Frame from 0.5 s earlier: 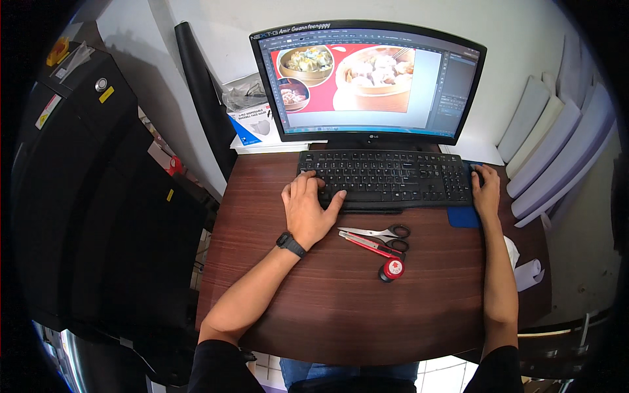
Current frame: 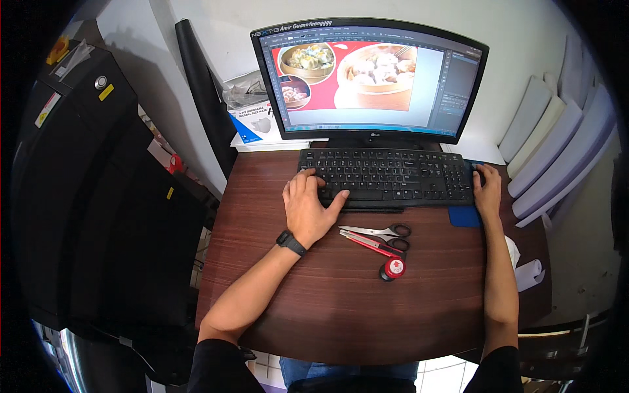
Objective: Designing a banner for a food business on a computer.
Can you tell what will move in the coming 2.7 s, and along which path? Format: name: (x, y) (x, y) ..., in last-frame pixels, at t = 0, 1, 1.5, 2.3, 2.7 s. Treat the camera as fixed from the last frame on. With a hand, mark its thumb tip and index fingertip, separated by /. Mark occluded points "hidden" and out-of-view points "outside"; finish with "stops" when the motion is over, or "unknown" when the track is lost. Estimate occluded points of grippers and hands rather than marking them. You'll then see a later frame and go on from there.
left hand: (341, 193)/(321, 184) (357, 213)/(343, 193) stops

